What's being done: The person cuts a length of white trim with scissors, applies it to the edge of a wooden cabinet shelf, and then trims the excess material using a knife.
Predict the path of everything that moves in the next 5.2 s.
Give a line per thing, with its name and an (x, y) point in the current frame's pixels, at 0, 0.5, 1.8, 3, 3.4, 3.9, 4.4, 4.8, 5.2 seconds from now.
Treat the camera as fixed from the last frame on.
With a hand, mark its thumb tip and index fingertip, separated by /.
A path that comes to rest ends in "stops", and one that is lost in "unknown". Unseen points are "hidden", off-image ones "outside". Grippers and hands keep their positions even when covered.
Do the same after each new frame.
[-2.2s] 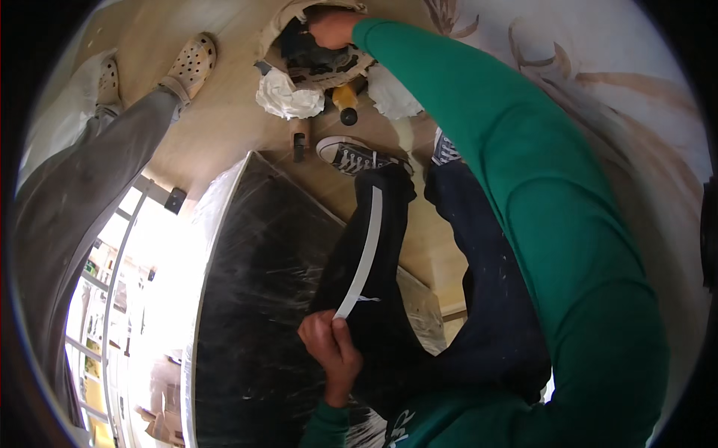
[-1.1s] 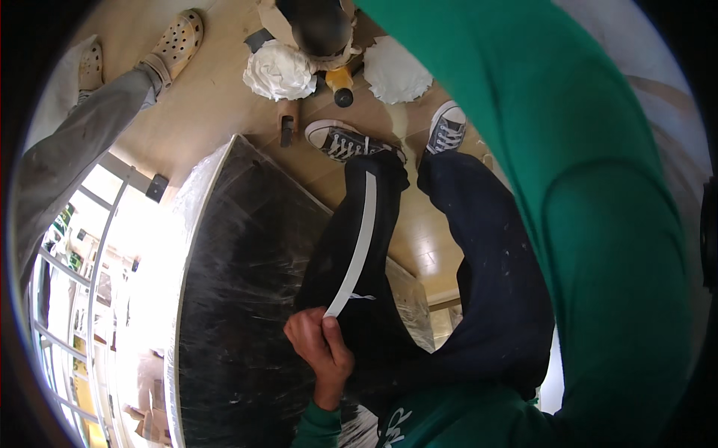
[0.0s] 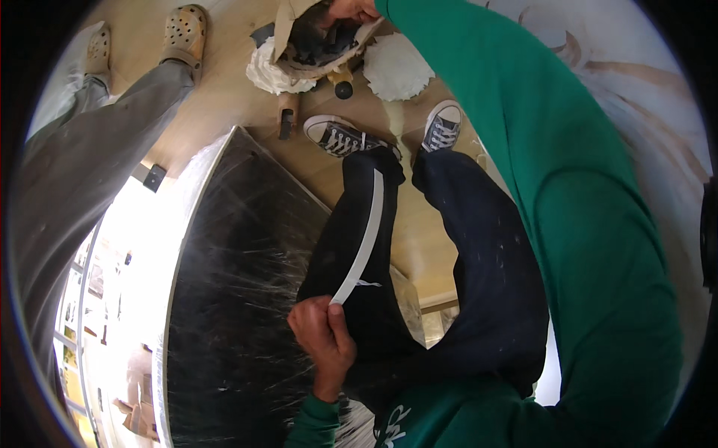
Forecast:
long white trim strip: (342, 295) (343, 297) (347, 295) (347, 294) (347, 293) (361, 289) (392, 293) (407, 287) (412, 257)
yellow pencil: hidden hidden hidden hidden hidden hidden hidden (422, 134) outside
beige canvas tool bag: (321, 39) (318, 42) (322, 42) (315, 39) (314, 34) (314, 34) (373, 29) (377, 40) (377, 40)
left hand: (335, 306)/(335, 305) (336, 305)/(336, 305) (338, 303)/(338, 303) (338, 302)/(337, 304) (339, 304)/(338, 304) (353, 303)/(353, 299) (384, 303)/(383, 301) (398, 297)/(398, 296) (397, 272)/(389, 266)
right hand: (321, 27)/(331, 30) (306, 27)/(313, 26) (323, 44)/(322, 41) (285, 2)/outside (318, 27)/(314, 23) (324, 23)/(337, 21) (374, 48)/(369, 43) (389, 132)/(406, 126) outside

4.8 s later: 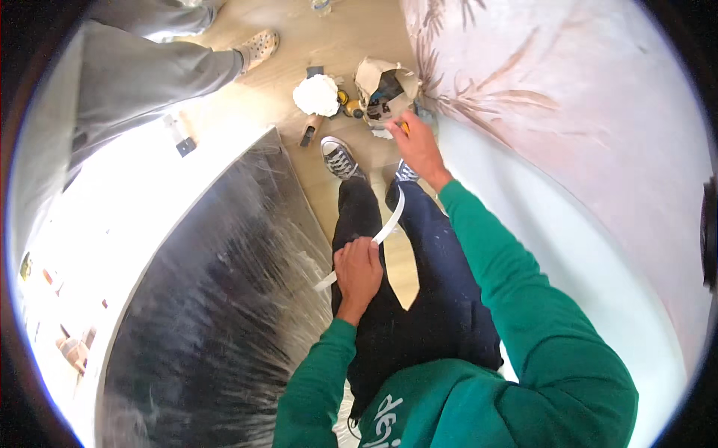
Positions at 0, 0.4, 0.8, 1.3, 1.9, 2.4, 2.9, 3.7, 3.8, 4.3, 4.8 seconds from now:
long white trim strip: (380, 236) (387, 213) (367, 206) (439, 311) (484, 366) (475, 424) (491, 436) outside (500, 447) outside outside
black-handled scissors: hidden hidden outside outside (587, 439) (591, 434) (598, 438) outside outside (475, 442) outside
yellow pencil: (405, 129) (466, 293) (528, 436) outside (611, 419) hidden hidden hidden hidden hidden hidden
left hand: (373, 242)/(372, 247) (375, 219)/(369, 222) (352, 208)/(352, 205) (435, 316)/(429, 297) (479, 376)/(467, 360) (476, 434)/(466, 420) (491, 443)/(486, 434) outside outside/(490, 445) outside/(501, 441) outside
right hand: (389, 122)/(397, 125) (452, 316)/(451, 311) outside outside (602, 435)/(594, 435) (604, 433)/(605, 426) outside/(593, 444) outside (487, 444)/(497, 444) (472, 444)/(477, 439) outside

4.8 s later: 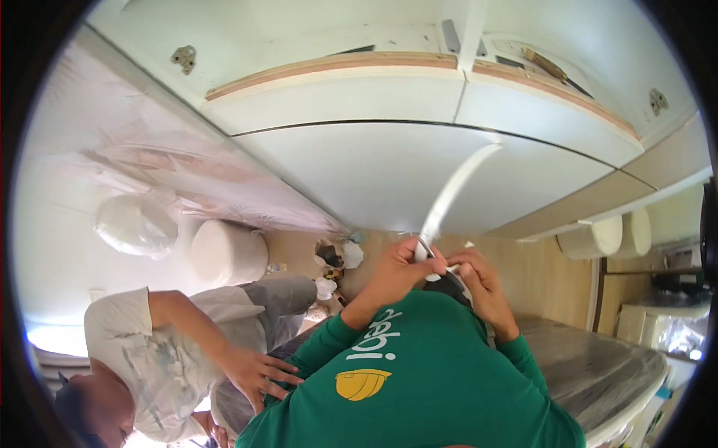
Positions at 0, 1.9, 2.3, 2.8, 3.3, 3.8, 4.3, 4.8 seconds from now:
long white trim strip: (426, 237) hidden hidden (443, 144) (405, 125) (349, 75) (262, 74) (279, 98)
black-handled scissors: (435, 258) (547, 54) (549, 52) (555, 51) (573, 73) (631, 125) (372, 189) (313, 148)
left hand: (441, 268)/(440, 261) (374, 58)/(374, 52) (397, 58)/(401, 52) (371, 73)/(379, 65) (332, 110)/(345, 97) (323, 86)/(321, 89) (256, 81)/(260, 93) (274, 107)/(271, 116)
right hand: (456, 274)/(448, 265) (554, 80)/(555, 54) (558, 78)/(557, 56) (562, 78)/(563, 56) (572, 78)/(574, 58) (616, 118)/(628, 110) (370, 214)/(353, 191) (307, 170)/(303, 158)

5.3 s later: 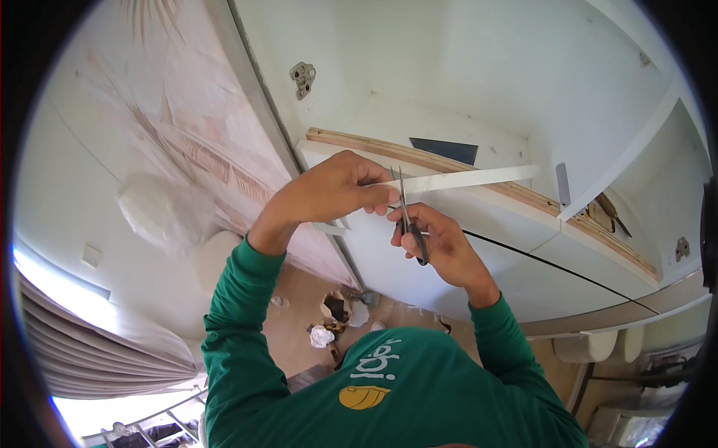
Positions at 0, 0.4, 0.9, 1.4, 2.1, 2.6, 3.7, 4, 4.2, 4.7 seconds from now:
long white trim strip: (387, 186) (393, 185) (401, 183) (403, 183) (377, 192) (337, 225) (340, 228) (344, 232) stops
black-handled scissors: (406, 218) (407, 218) (411, 217) (412, 218) (415, 218) (416, 219) (418, 213) (423, 215) (422, 210) (435, 222)
left hand: (395, 195)/(384, 207) (401, 194)/(390, 207) (409, 193)/(394, 208) (410, 192)/(395, 207) (409, 183)/(402, 201) (410, 184)/(404, 204) (416, 191)/(411, 210) (419, 194)/(413, 213) (418, 194)/(413, 211) (415, 201)/(407, 214)
right hand: (399, 239)/(391, 220) (397, 237)/(391, 220) (400, 235)/(399, 224) (401, 235)/(401, 226) (404, 237)/(404, 224) (401, 240)/(401, 222) (403, 235)/(405, 213) (406, 234)/(409, 213) (410, 231)/(409, 209) (423, 239)/(418, 216)

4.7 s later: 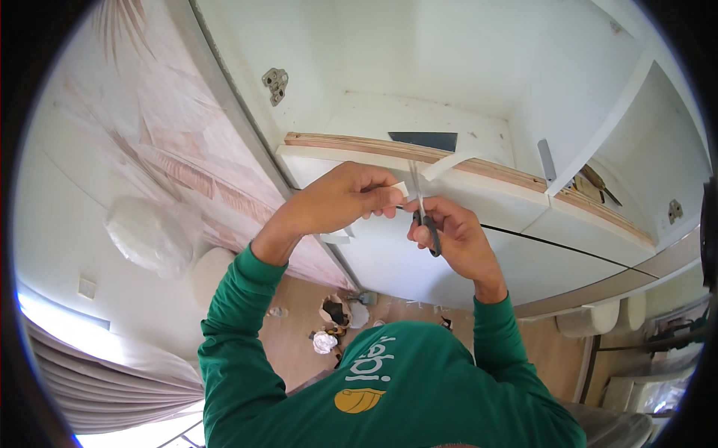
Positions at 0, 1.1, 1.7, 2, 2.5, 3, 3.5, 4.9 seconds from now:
long white trim strip: (334, 239) (399, 202) (382, 257) (377, 275) (396, 273) (422, 255) (443, 162) (437, 149)
black-handled scissors: (423, 213) (413, 224) (480, 271) (458, 136) (449, 125) stops
left hand: (401, 194)/(394, 208) (394, 205)/(388, 222) (404, 243)/(405, 243) (375, 244)/(374, 229) (353, 228)/(351, 210) (289, 223)/(282, 213) (312, 155)/(301, 153) (360, 144)/(368, 140)
right hand: (413, 232)/(406, 209) (401, 246)/(403, 232) (483, 281)/(491, 258) (484, 151)/(495, 148) (432, 98)/(436, 97) (525, 279)/(527, 278) (557, 207)/(560, 209) (550, 183)/(554, 181)

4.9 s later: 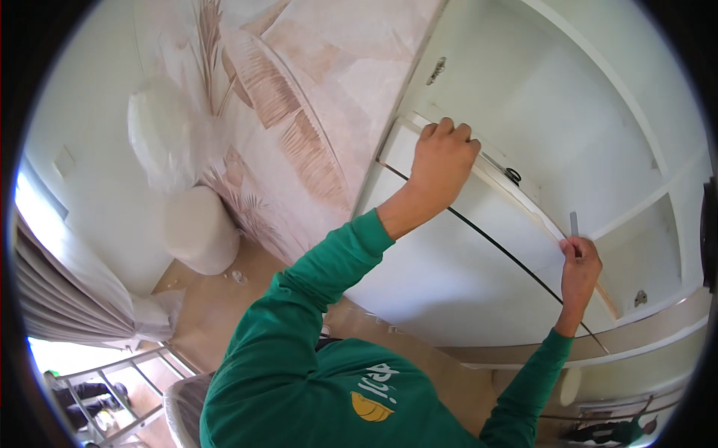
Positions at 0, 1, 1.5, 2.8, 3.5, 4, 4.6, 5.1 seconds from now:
long white trim strip: (507, 186) (504, 182) (504, 183) (501, 190) (488, 189) (485, 186) (483, 202) (475, 228)
left hand: (458, 154)/(466, 154) (459, 161)/(466, 162) (457, 160)/(465, 159) (423, 135)/(435, 131) (414, 127)/(427, 126) (408, 123)/(420, 124) (392, 127)/(411, 126) (381, 140)/(400, 137)
right hand: (567, 243)/(570, 243) (569, 238)/(568, 236) (567, 238)/(569, 240) (554, 241)/(554, 238) (528, 226)/(533, 224) (527, 225)/(536, 225) (533, 245)/(539, 239) (526, 276)/(530, 261)

